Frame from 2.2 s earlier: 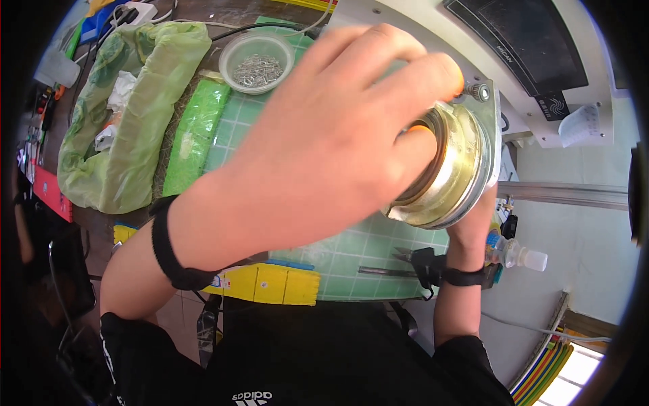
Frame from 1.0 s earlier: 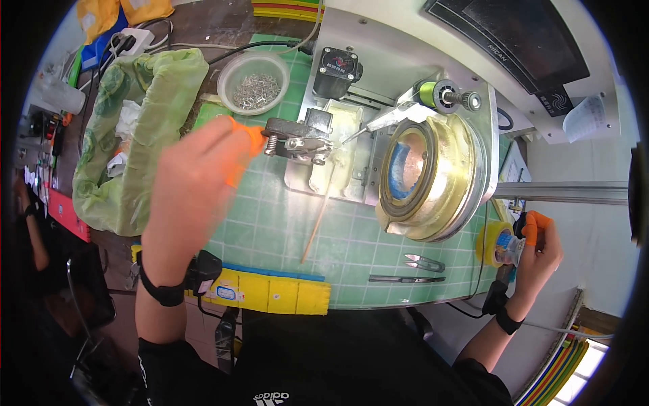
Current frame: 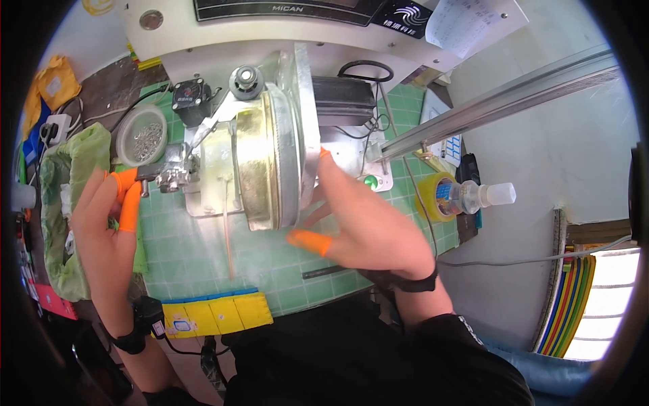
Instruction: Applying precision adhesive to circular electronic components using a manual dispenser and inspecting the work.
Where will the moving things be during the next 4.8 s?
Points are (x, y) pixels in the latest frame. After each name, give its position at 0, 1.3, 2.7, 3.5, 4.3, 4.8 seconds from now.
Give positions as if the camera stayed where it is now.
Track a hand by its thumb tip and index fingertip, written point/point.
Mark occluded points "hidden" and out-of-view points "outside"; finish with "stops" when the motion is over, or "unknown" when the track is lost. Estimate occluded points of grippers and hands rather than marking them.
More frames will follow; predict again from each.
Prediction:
left hand: (133, 192)/(127, 176) (122, 204)/(120, 182) (116, 149)/(154, 137) (181, 151)/(185, 140) (160, 151)/(167, 128) (214, 308)/(213, 295)
right hand: (305, 231)/(307, 131) (440, 164)/(444, 159) (190, 188)/(201, 159) (202, 138)/(197, 131) (199, 140)/(195, 131) (237, 274)/(219, 258)

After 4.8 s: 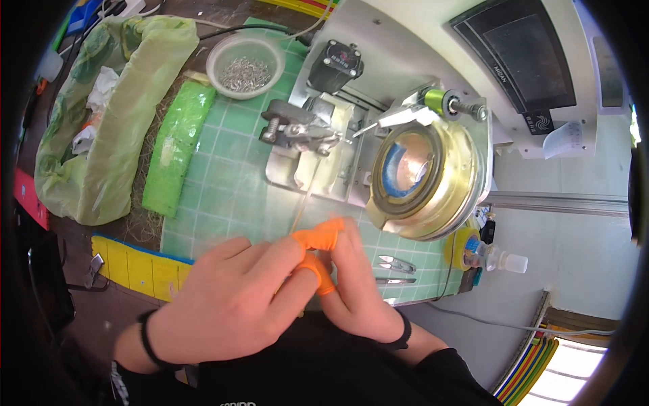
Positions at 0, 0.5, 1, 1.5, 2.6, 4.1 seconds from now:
long wooden cotton swab: (307, 193) (307, 193) (340, 181) (369, 209) (298, 275) hidden
left hand: (278, 291)/(292, 278) (311, 292)/(315, 285) (295, 276)/(299, 274) (284, 268)/(294, 266) (252, 58)/(262, 57) (279, 95)/(285, 81)
right hand: (310, 260)/(305, 238) (316, 244)/(308, 231) (342, 249)/(336, 216) (376, 287)/(368, 270) (439, 250)/(443, 231) (433, 239)/(431, 235)

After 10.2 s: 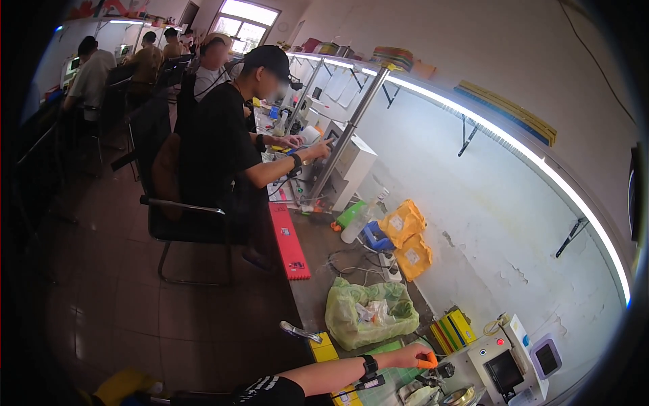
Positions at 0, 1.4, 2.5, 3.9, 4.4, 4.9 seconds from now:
right hand: outside outside outside outside outside/(527, 383) (533, 176)/(552, 147)

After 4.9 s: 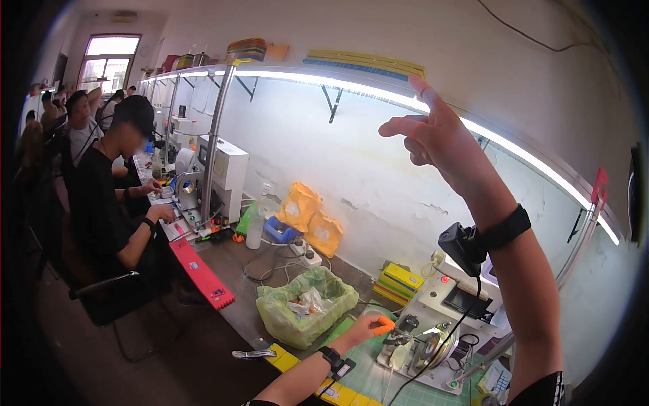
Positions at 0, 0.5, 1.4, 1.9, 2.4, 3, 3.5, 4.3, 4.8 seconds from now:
right hand: (396, 123)/(416, 84) (432, 110)/(435, 93) (421, 128)/(430, 102) (389, 113)/(410, 86) outside outside outside outside outside

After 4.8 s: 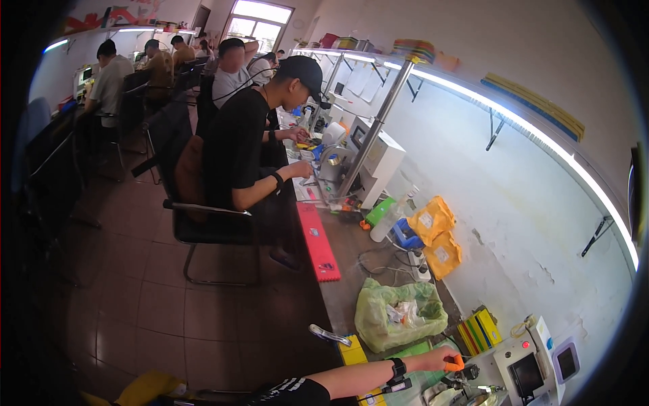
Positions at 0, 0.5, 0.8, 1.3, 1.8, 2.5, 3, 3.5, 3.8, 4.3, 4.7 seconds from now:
left hand: (460, 368)/(460, 369) (460, 368)/(460, 369) (460, 368)/(461, 368) (460, 369)/(461, 369) (460, 369)/(461, 369) (438, 332)/(444, 332) (447, 354)/(447, 350) (456, 402)/(455, 404) outside (459, 374)/(460, 372) (460, 372)/(461, 371)

